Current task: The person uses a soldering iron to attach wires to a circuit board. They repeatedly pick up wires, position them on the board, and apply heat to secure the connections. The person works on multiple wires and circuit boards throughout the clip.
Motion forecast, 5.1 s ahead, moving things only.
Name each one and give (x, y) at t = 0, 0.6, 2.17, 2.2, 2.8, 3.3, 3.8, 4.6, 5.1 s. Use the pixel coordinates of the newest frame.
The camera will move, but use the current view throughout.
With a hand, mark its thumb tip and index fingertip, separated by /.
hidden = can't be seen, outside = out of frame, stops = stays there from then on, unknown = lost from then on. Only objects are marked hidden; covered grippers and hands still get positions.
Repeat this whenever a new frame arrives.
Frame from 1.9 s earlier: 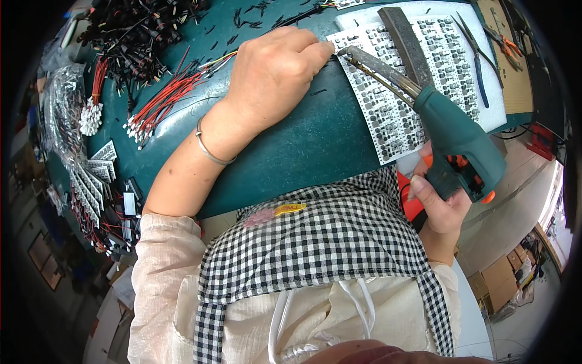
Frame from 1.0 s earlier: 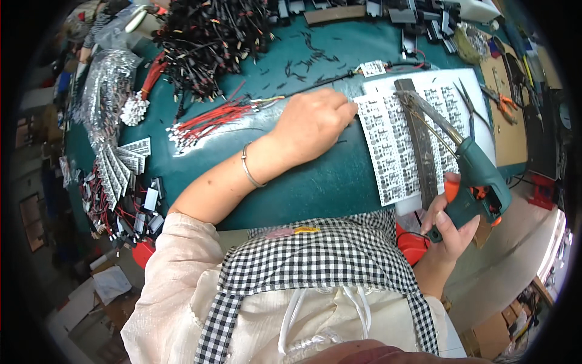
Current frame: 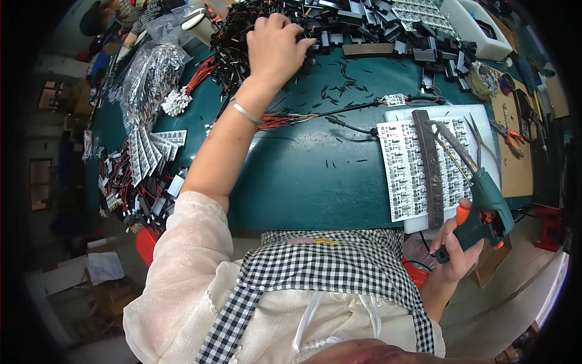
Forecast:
green soldering gun: (482, 189) (471, 180) (468, 164) (468, 163) (464, 163) (466, 169) (463, 161) stops
left hand: (311, 41)/(299, 33) (316, 42)/(303, 40) (401, 195)/(397, 195) (401, 195)/(398, 194) (400, 189)/(397, 191) (397, 194)/(394, 181) (394, 193)/(391, 180) stops
right hand: (451, 233)/(464, 198) (436, 225)/(453, 189) (409, 197)/(435, 165) (409, 198)/(436, 166) (410, 194)/(435, 161) (408, 198)/(437, 164) (409, 194)/(434, 162) (404, 195)/(432, 164) (404, 197)/(434, 167)

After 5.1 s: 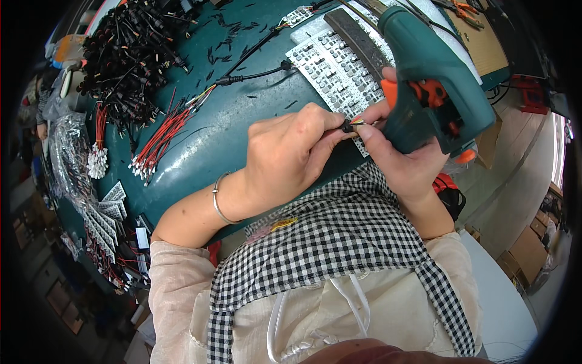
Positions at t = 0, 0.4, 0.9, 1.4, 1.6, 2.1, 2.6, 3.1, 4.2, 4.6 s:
green soldering gun: (423, 62) (424, 64) (433, 76) (424, 49) (461, 76) (446, 113) (432, 110) (424, 108) (442, 111) (433, 119)
black connector cable: (346, 126) (345, 124) (346, 119) (352, 133) (309, 92) (290, 75) (294, 75) (297, 75) (290, 70) (294, 73)
left hand: (339, 133)/(334, 121) (339, 131)/(334, 117) (345, 127)/(339, 117) (351, 143)/(345, 130) (313, 105)/(303, 94) (290, 87)/(280, 85) (296, 86)/(279, 88) (297, 87)/(278, 90) (291, 78)/(282, 80) (298, 82)/(285, 81)
right hand: (361, 132)/(383, 78) (360, 134)/(380, 79) (371, 127)/(380, 104) (378, 111)/(394, 67) (424, 131)/(431, 84) (434, 177)/(434, 124) (413, 172)/(420, 134) (401, 171)/(420, 127) (426, 173)/(431, 128) (411, 185)/(419, 138)

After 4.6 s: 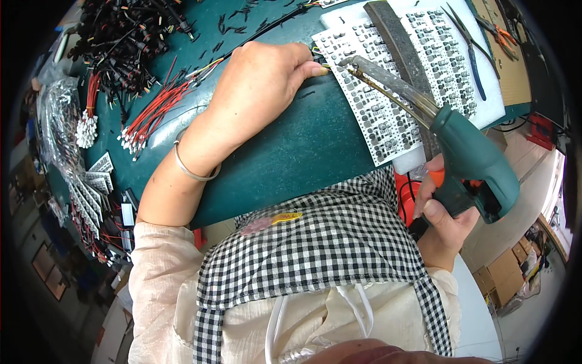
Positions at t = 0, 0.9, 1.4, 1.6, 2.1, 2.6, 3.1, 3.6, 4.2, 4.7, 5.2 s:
green soldering gun: (458, 142) (448, 132) (482, 128) (463, 130) (476, 130) (445, 132) (480, 130) (479, 136) (457, 143) (450, 142) (443, 142)
right hand: (422, 206)/(438, 156) (413, 192)/(433, 152) (452, 191)/(457, 140) (430, 192)/(443, 144) (439, 194)/(449, 148) (409, 200)/(434, 151) (445, 199)/(459, 140) (450, 195)/(463, 141) (416, 203)/(441, 153) (409, 201)/(432, 157) (403, 202)/(424, 160)

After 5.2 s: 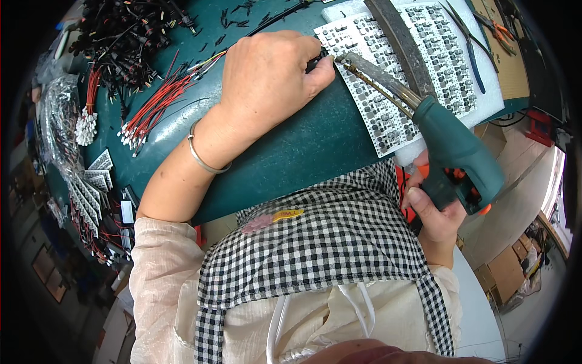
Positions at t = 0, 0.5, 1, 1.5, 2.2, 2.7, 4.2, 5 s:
green soldering gun: (444, 133) (477, 134) (478, 132) (472, 141) (454, 142) (441, 137) (499, 130) (501, 127)
black connector cable: (316, 60) (318, 61) (321, 56) (323, 56) (323, 57) (324, 59) (287, 67) (287, 67)
left hand: (324, 60)/(308, 56) (326, 60)/(308, 56) (325, 64)/(310, 59) (312, 63)/(317, 54) (312, 66)/(323, 58) (309, 67)/(324, 60) (278, 79)/(283, 65) unknown
right hand: (406, 193)/(425, 151) (438, 188)/(450, 143) (438, 190)/(456, 138) (437, 194)/(452, 148) (417, 198)/(437, 152) (405, 194)/(421, 154) (465, 185)/(472, 132) (462, 185)/(472, 131)

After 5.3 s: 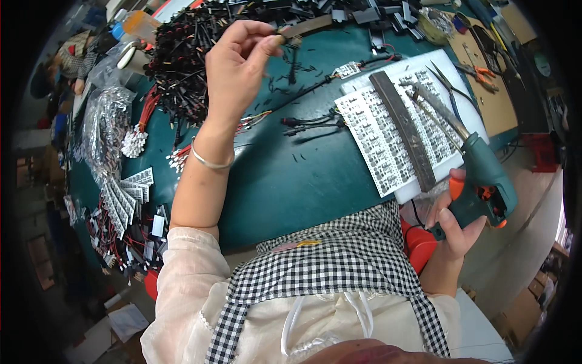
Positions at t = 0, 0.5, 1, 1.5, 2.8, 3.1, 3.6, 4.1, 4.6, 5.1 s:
green soldering gun: (478, 158) (485, 156) (473, 147) (448, 109) (465, 119) (445, 117) (502, 139) (463, 128) (457, 121) (449, 120)
black connector cable: (291, 53) (279, 73) (287, 59) (368, 145) (397, 181) (393, 186) (419, 198) (387, 172) (378, 167) (378, 166)
black branched connector cable: (278, 38) (265, 61) (276, 58) (348, 126) (302, 94) stops
left hand: (276, 37)/(273, 33) (272, 56)/(275, 54) (287, 61)/(291, 51) (360, 141)/(362, 120) (374, 161)/(374, 136) (385, 189)/(373, 176) (392, 236)/(394, 221) (385, 190)/(392, 143) (380, 177)/(377, 162) (379, 174)/(377, 162)
right hand: (443, 207)/(457, 166) (445, 207)/(474, 164) (434, 200)/(462, 154) (380, 179)/(417, 115) (404, 170)/(432, 123) (395, 170)/(423, 124) (461, 158)/(479, 131) (393, 169)/(412, 136) (406, 157)/(425, 127) (394, 165)/(417, 126)

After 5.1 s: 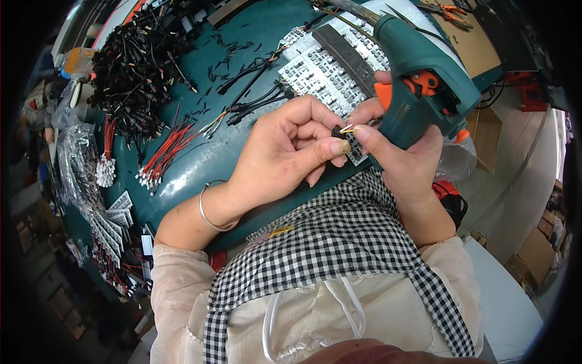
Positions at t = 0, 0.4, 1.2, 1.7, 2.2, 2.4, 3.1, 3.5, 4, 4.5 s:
green soldering gun: (416, 60) (414, 63) (422, 64) (433, 67) (414, 55) (413, 54) (431, 81) (470, 123) (437, 125) (427, 125)
black connector cable: (339, 133) (340, 135) (346, 135) (343, 134) (342, 132) (341, 132) (331, 117) (291, 110) (292, 105) (293, 105)
left hand: (340, 142)/(337, 128) (343, 145)/(339, 133) (342, 140)/(342, 123) (343, 148)/(333, 120) (344, 143)/(333, 120) (343, 144)/(332, 123) (329, 122)/(326, 103) (296, 113)/(294, 103) stops
right hand: (359, 127)/(378, 75) (356, 130)/(374, 83) (363, 130)/(379, 83) (365, 130)/(387, 75) (355, 129)/(375, 75) (357, 129)/(375, 78) (368, 145)/(390, 90) (457, 180)/(446, 131) (425, 184)/(422, 141) (410, 184)/(414, 150)

